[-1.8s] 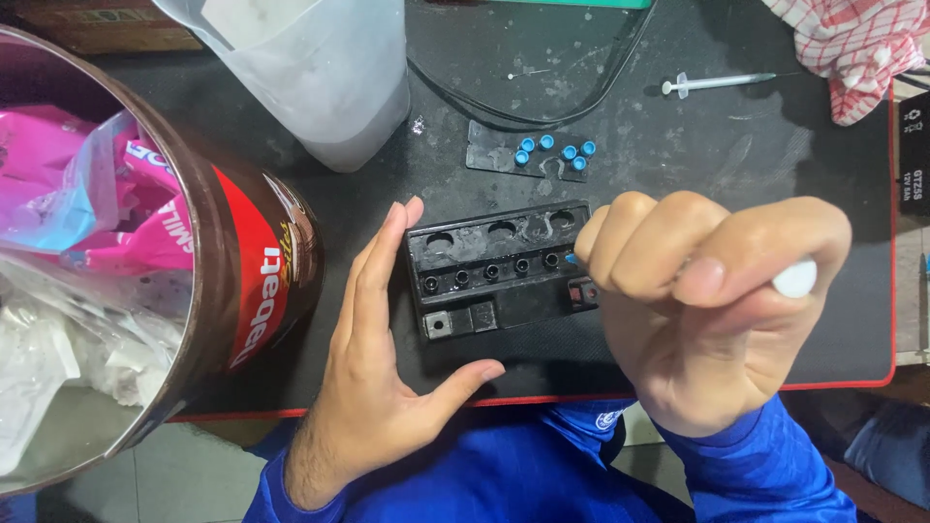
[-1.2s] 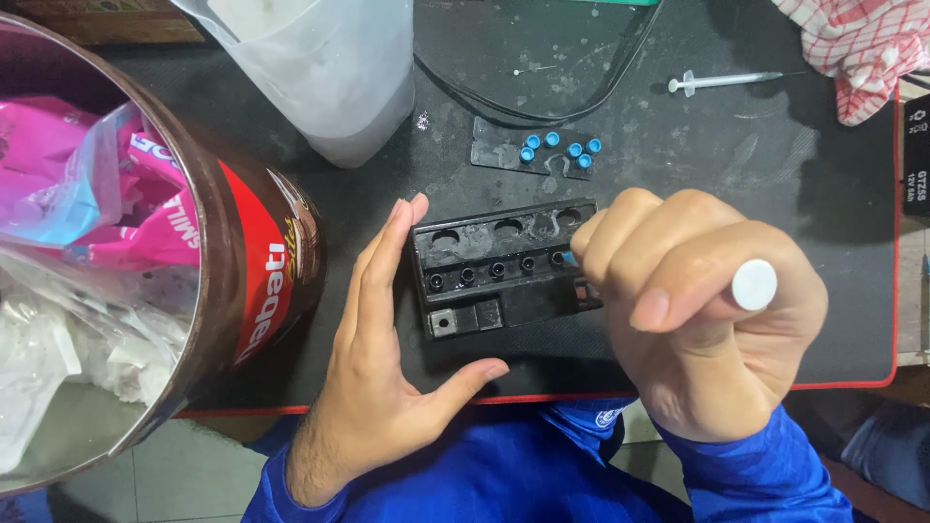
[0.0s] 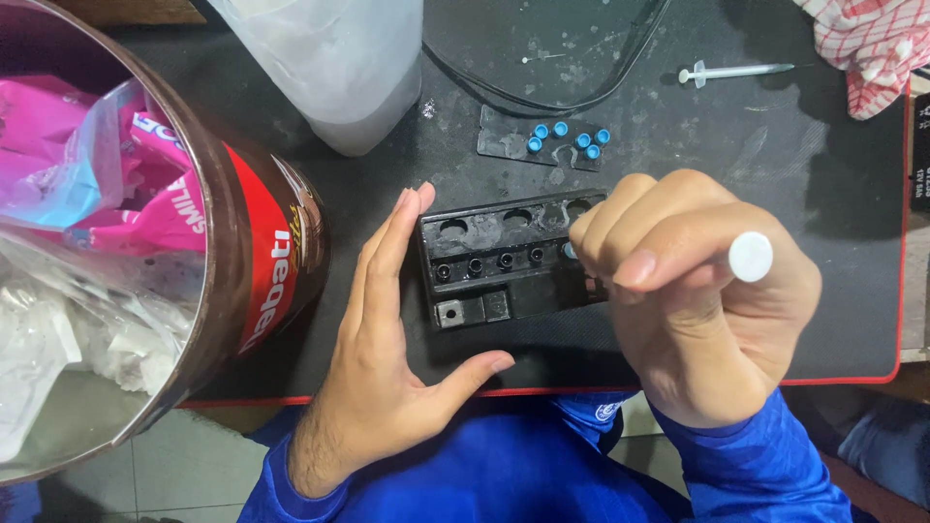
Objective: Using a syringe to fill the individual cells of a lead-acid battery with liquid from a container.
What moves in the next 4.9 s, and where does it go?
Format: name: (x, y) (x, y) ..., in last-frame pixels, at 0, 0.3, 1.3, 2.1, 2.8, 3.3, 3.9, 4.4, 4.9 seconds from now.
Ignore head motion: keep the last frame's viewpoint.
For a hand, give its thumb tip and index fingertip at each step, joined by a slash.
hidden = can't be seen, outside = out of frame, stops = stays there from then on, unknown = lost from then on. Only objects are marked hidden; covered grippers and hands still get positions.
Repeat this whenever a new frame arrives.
large clear syringe with white plunger and blue needle hub: (683, 254) (694, 260) (647, 262) (671, 260) (674, 251) (699, 255) (672, 254) (691, 248) (682, 241)
left hand: (514, 353)/(407, 201) (514, 354)/(407, 202) (624, 270)/(618, 251) (609, 263)/(625, 244) (592, 308)/(664, 271) (569, 329)/(676, 276) (573, 324)/(666, 271) (577, 331)/(671, 278) (596, 335)/(675, 277)
right hand: (697, 267)/(630, 276) (742, 283)/(653, 298) (685, 261)/(648, 236) (755, 247)/(703, 217) (705, 208)/(701, 207) (735, 202)/(737, 185) (674, 234)/(699, 232) (711, 223)/(743, 222) (669, 237)/(690, 230)

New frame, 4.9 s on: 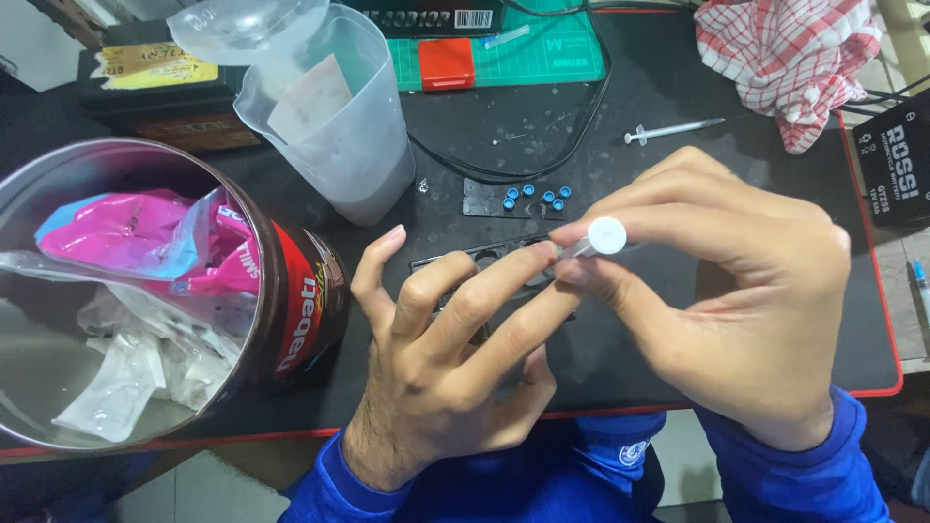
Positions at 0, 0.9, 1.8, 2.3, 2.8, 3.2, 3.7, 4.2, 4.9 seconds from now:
large clear syringe with white plunger and blue needle hub: (567, 254) (570, 255) (693, 228) (469, 231) (158, 384) outside outside outside outside
left hand: (530, 334)/(574, 282) (547, 342)/(572, 284) (308, 495)/outside (218, 466)/(47, 448) (264, 444)/(39, 359) (231, 453)/(29, 342) (243, 448)/(34, 343) (232, 453)/(32, 340) (259, 436)/(44, 350)
right hand: (547, 250)/(559, 244) (553, 258)/(564, 238) (694, 240)/(646, 206) outside/(679, 295) (126, 520)/(329, 441) unknown

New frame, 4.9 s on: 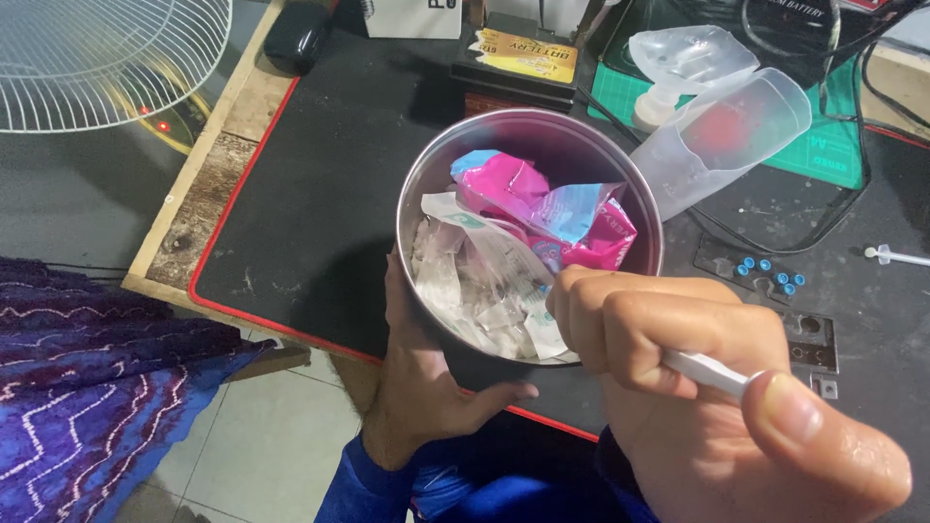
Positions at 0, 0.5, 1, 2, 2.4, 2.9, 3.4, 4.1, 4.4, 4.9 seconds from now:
large clear syringe with white plunger and blue needle hub: (668, 357) (663, 345) (662, 348) (658, 339) (660, 338) (650, 304) (671, 295) (701, 306) (687, 300) (667, 290)
left hand: (532, 397)/(395, 255) (532, 395)/(395, 253) (534, 398)/(406, 248) (536, 399)/(411, 245) (535, 399)/(425, 247) (537, 402)/(419, 250) (536, 400)/(405, 247) stops
right hand: (767, 389)/(705, 394) (759, 359)/(660, 391) (725, 355)/(654, 386) (708, 356)/(681, 376) (688, 366)/(671, 372) (703, 338)/(668, 326) (727, 316)/(669, 317) (794, 328)/(727, 332) (769, 345)/(707, 324) (719, 321)/(681, 325)

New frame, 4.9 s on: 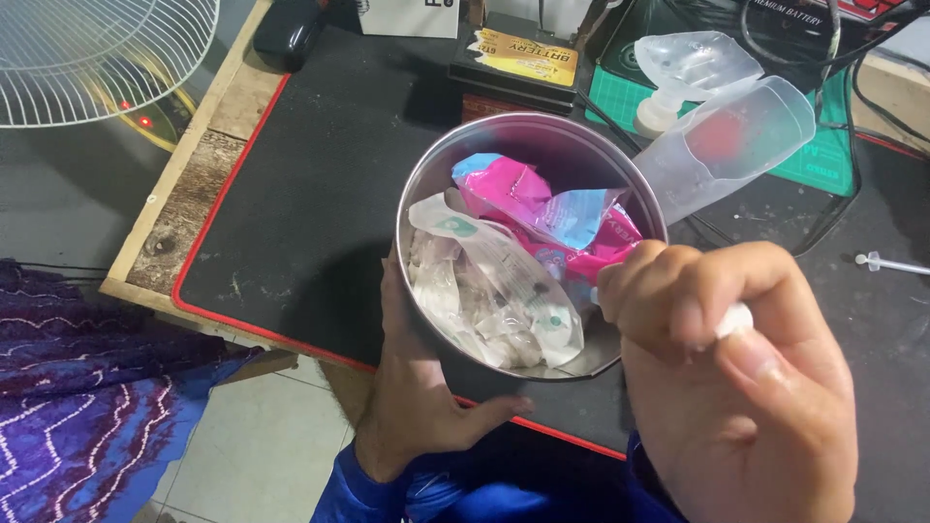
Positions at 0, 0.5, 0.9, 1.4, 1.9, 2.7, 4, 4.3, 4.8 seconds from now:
large clear syringe with white plunger and blue needle hub: (676, 309) (688, 319) (679, 310) (708, 319) (679, 315) (753, 323) (716, 306) (779, 358) (731, 355)
left hand: (528, 408)/(404, 259) (530, 409)/(419, 256) (532, 402)/(422, 250) (530, 405)/(406, 257) (527, 409)/(402, 262) (530, 381)/(399, 236) (533, 382)/(394, 242) (538, 380)/(404, 235) (535, 383)/(408, 233)
right hand: (732, 344)/(690, 346) (768, 346)/(706, 368) (752, 330)/(692, 340) (824, 355)/(746, 339) (757, 346)/(729, 297) (867, 365)/(788, 357) (792, 334)/(717, 272) (924, 425)/(809, 379) (835, 412)/(818, 365)

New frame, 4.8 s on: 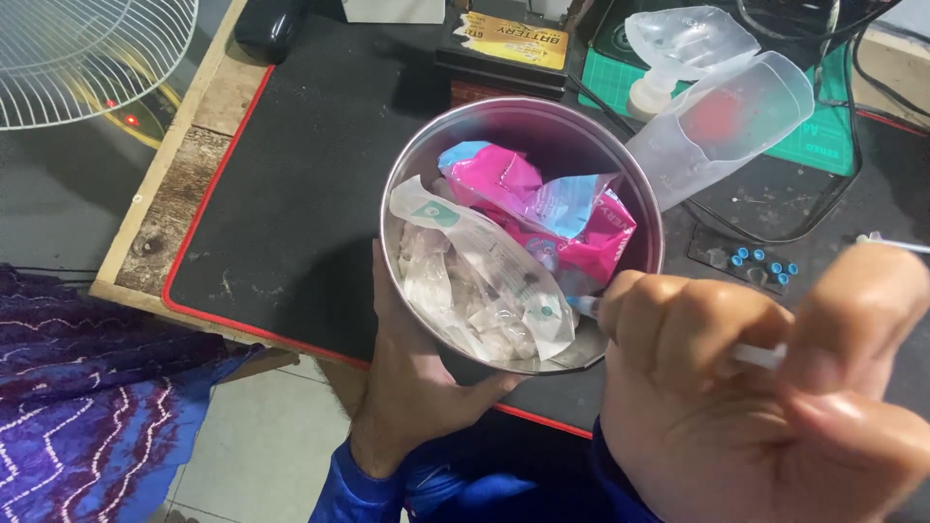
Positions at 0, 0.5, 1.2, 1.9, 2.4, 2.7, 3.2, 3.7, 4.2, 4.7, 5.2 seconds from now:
large clear syringe with white plunger and blue needle hub: (719, 346) (861, 327) outside outside outside outside outside outside outside outside outside
left hand: (526, 376)/(393, 226) (545, 355)/(398, 228) (496, 379)/(499, 344) (745, 453)/(716, 321) (748, 448)/(704, 298) (749, 449)/(703, 303) (751, 454)/(709, 301) (753, 453)/(708, 300) (747, 458)/(710, 301) (841, 481)/(820, 372) outside
right hand: (827, 405)/(810, 355) outside/(907, 379) outside outside outside outside outside outside outside outside outside

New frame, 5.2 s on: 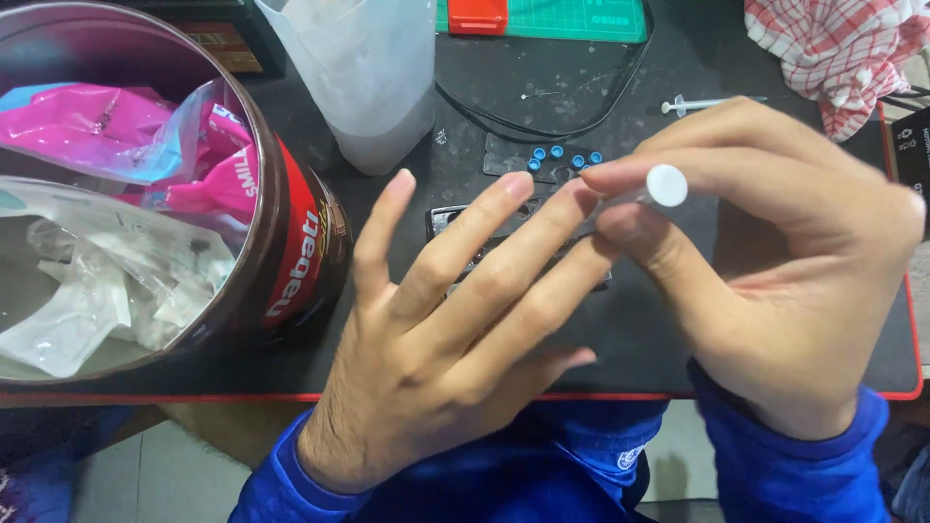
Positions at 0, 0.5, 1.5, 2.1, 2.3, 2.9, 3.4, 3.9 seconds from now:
large clear syringe with white plunger and blue needle hub: (596, 215) (584, 224) (617, 202) (602, 206) (597, 209) (597, 209) (578, 209) (574, 220)
left hand: (599, 348)/(606, 237) (608, 335)/(595, 237) (621, 339)/(603, 235) (524, 347)/(439, 235) (506, 332)/(416, 201) (468, 315)/(417, 212) (455, 310)/(405, 204) (447, 312)/(401, 207)
right hand: (601, 187)/(599, 172) (664, 168)/(659, 146) (699, 190)/(668, 125) (677, 201)/(676, 169) (648, 215)/(659, 121) (617, 240)/(600, 173) (555, 236)/(545, 202) (555, 228)/(543, 216)

